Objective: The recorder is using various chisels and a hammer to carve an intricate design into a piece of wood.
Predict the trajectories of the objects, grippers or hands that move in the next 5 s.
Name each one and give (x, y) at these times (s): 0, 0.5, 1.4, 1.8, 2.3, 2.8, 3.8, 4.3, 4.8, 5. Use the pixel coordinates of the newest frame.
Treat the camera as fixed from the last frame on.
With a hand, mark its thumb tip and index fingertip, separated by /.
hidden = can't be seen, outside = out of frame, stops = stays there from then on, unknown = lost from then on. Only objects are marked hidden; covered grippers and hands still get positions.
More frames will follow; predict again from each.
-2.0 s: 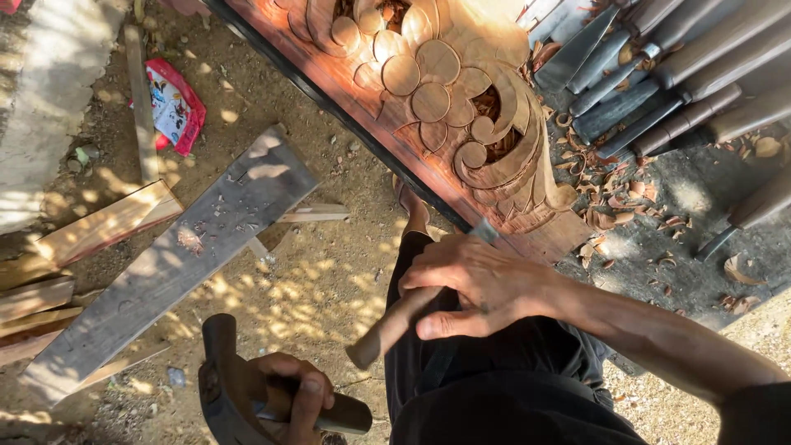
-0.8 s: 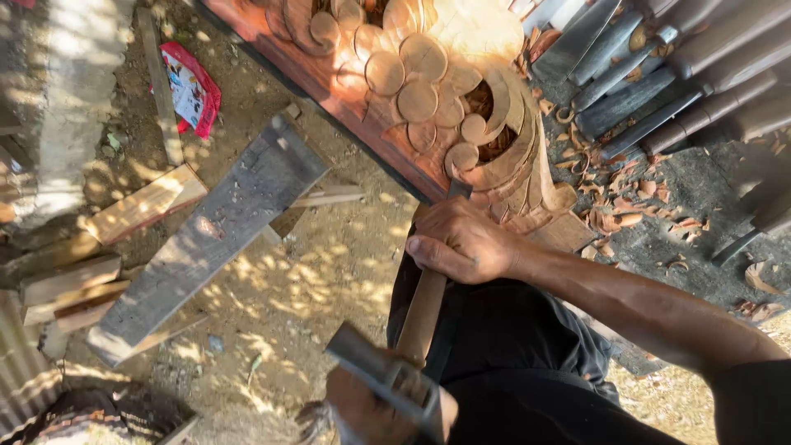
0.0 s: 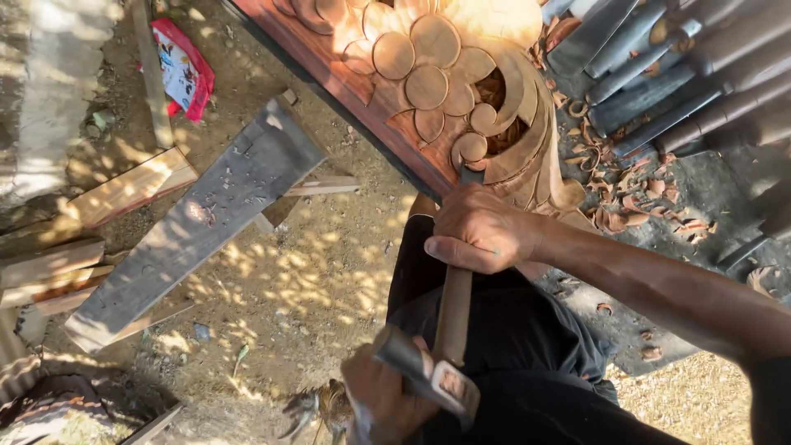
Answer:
claw hammer with dark handle: (414, 377) (417, 377) (330, 27) (308, 43) stops
wide chisel with brown wooden handle: (460, 262) (568, 228) (461, 289) (453, 274) (458, 273) (461, 276) (469, 285) (562, 268) (469, 289) (469, 274)
left hand: (426, 349)/(409, 358) (443, 361)/(415, 353) (384, 112)/(364, 72) (432, 432)/(464, 278) (486, 359)/(476, 318) (483, 340)/(484, 316) (493, 372)/(497, 329) (583, 386)/(571, 353) (500, 369)/(491, 341) (492, 349)/(490, 321)
right hand: (429, 243)/(469, 243) (526, 243)/(552, 236) (437, 289)/(463, 288) (434, 266)/(454, 263) (437, 259)/(463, 261) (442, 271)/(468, 268) (451, 274)/(478, 269) (525, 289)/(546, 274) (454, 279)/(481, 278) (451, 263)/(477, 262)

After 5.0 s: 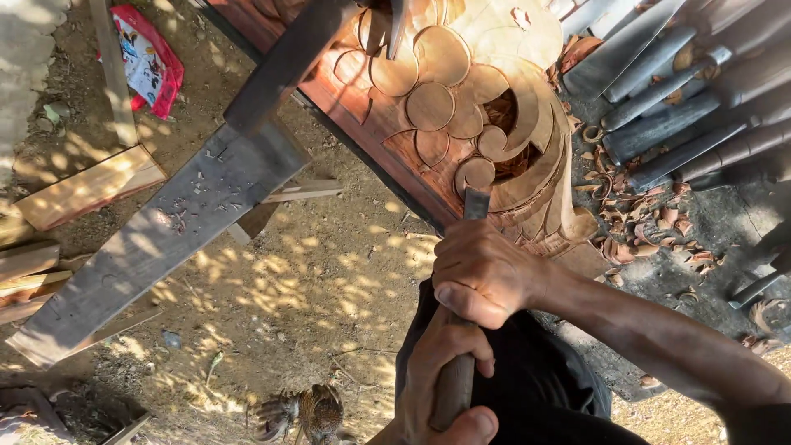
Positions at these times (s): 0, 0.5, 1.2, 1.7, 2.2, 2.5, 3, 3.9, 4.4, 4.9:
wide chisel with brown wooden handle: (462, 309) (500, 305) (466, 316) (600, 324) (490, 317) (528, 306) (453, 353) (499, 183) (511, 233) (514, 198)
left hand: (486, 406)/(483, 363) (554, 416)/(533, 354) (492, 426)/(489, 352) (595, 413)/(596, 374) (541, 431)/(523, 353) (623, 426)/(579, 353) outside/(472, 386) outside/(627, 198) (735, 421)/outside outside
right hand: (444, 294)/(470, 291) (476, 306)/(505, 291) (447, 314)/(475, 303) (544, 333)/(568, 317) (466, 309)/(497, 297) (522, 321)/(547, 306) (478, 394)/(457, 333) (588, 195)/(528, 193) (607, 242)/(544, 204) (590, 215)/(541, 206)

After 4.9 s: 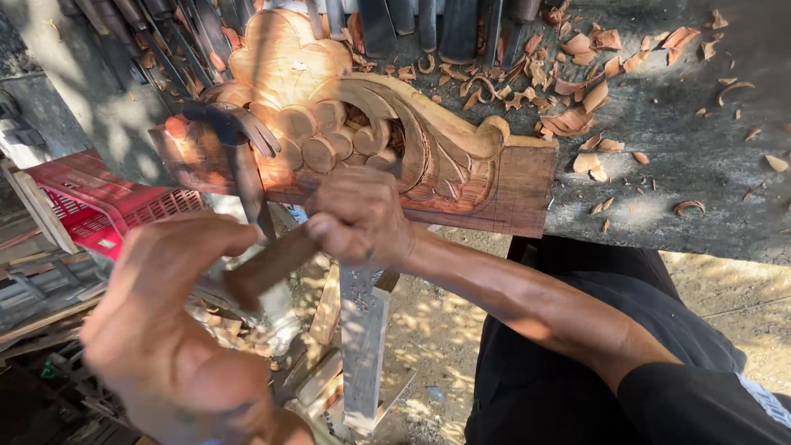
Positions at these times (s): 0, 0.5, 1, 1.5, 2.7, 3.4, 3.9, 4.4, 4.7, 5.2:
wide chisel with brown wooden handle: (315, 232) (321, 247) (340, 336) (435, 300) outside (360, 26) stops
narrow gouge with faceted wooden handle: (493, 27) (493, 27) (493, 27) (493, 27) (493, 27) (493, 27) (493, 27) (493, 27) (493, 27) outside
left hand: (269, 365)/(247, 239) (230, 356)/(188, 304) (245, 430)/(278, 333) (365, 291)/(370, 269) (382, 249)/(360, 223) (384, 238)/(371, 212) (385, 239)/(364, 221) (386, 244)/(362, 227) (387, 244)/(367, 224) (378, 254)/(362, 234)
right hand: (311, 228)/(324, 227) (313, 231)/(321, 226) (331, 370)/(339, 324) (427, 330)/(423, 292) outside outside (362, 73)/(352, 19) outside (437, 46)/outside (481, 15)/outside

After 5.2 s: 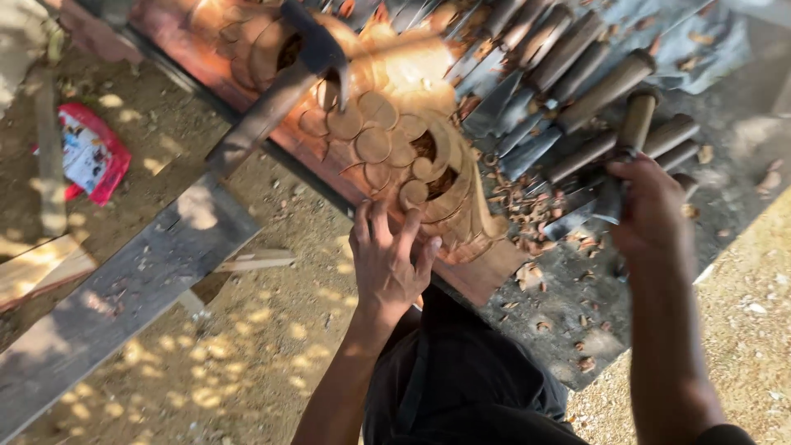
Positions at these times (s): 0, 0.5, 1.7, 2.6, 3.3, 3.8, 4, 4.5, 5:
narrow gouge with faceted wooden handle: (627, 151) (640, 145) (461, 253) (439, 256) (457, 235) (455, 233) (452, 245) (446, 219) (450, 230)
left hand: (434, 236)/(412, 209) (370, 265)/(369, 255) (504, 328)/(459, 276) (449, 318)/(435, 313) (500, 287)/(460, 255) unknown
right hand: (616, 167)/(617, 154) (603, 158)/(613, 137) (437, 299)/(414, 278) (432, 276)/(412, 265) (437, 272)/(415, 264) (446, 259)/(413, 255) (448, 256)/(413, 254) (438, 242)/(406, 239) (425, 233)/(410, 235)

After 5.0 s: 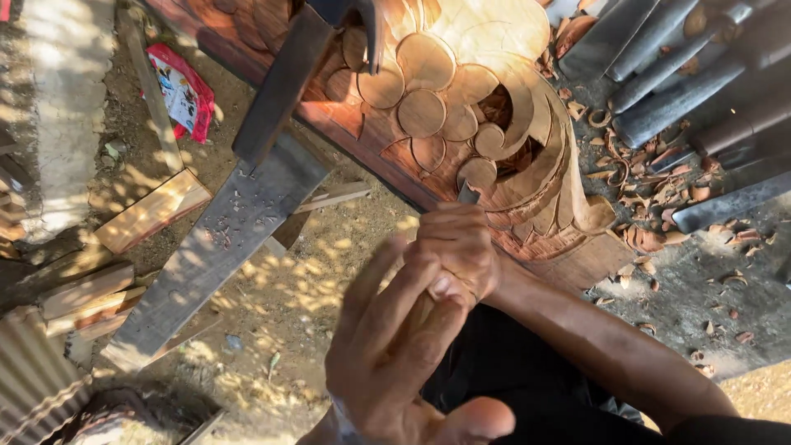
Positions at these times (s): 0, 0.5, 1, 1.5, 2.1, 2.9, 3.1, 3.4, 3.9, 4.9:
narrow gouge with faceted wooden handle: (445, 290) (445, 328) (443, 317) (452, 313) (453, 310) (421, 279) (415, 273) (508, 349) (454, 314) (464, 310)
left hand: (483, 411)/(444, 290) (434, 326)/(424, 294) (470, 408)/(442, 284) (472, 364)/(452, 280) (467, 331)/(457, 297) (408, 369)/(426, 246) (476, 379)/(441, 263) (511, 388)/(492, 370) (463, 408)/(449, 279) (467, 412)/(469, 294)
right hand: (427, 273)/(421, 261) (433, 332)/(437, 315) (437, 312)/(434, 300) (443, 308)/(436, 300) (447, 309)/(433, 299) (431, 261)/(422, 241) (411, 252)/(405, 246) (476, 347)/(482, 328) (444, 305)/(452, 297) (461, 315)/(442, 298)

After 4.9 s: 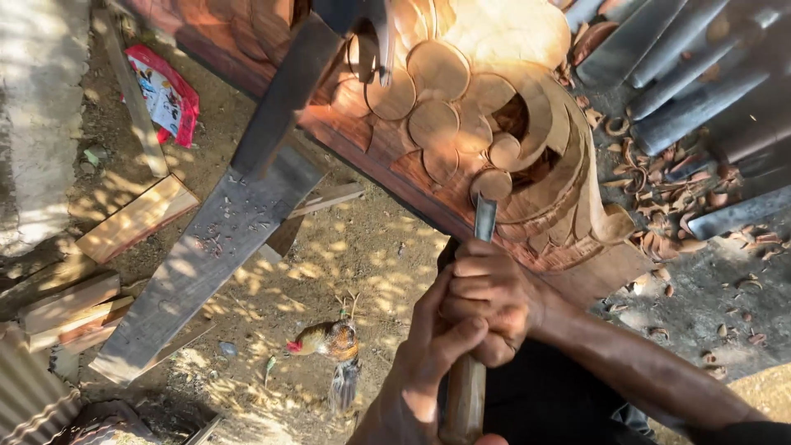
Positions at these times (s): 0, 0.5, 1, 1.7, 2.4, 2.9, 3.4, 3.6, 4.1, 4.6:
narrow gouge with faceted wooden handle: (472, 324) (483, 321) (487, 325) (478, 341) (500, 324) (500, 360) (467, 337) (456, 330) (570, 334) (771, 302)
left hand: (482, 437)/(478, 308) (484, 371)/(487, 333) (506, 386)/(487, 301) (547, 424)/(527, 371) outside/(480, 312) outside/(515, 357) outside/(465, 320) (453, 443)/(453, 332) (465, 333)/(471, 278) (430, 274)/(442, 241)
right hand: (468, 327)/(447, 309) (472, 346)/(463, 330) (473, 327)/(466, 313) (467, 348)/(463, 333) (490, 326)/(498, 304) (489, 356)/(481, 335) (463, 331)/(451, 310) (452, 331)/(441, 313) (575, 316)/(564, 305) (740, 304)/(722, 290)

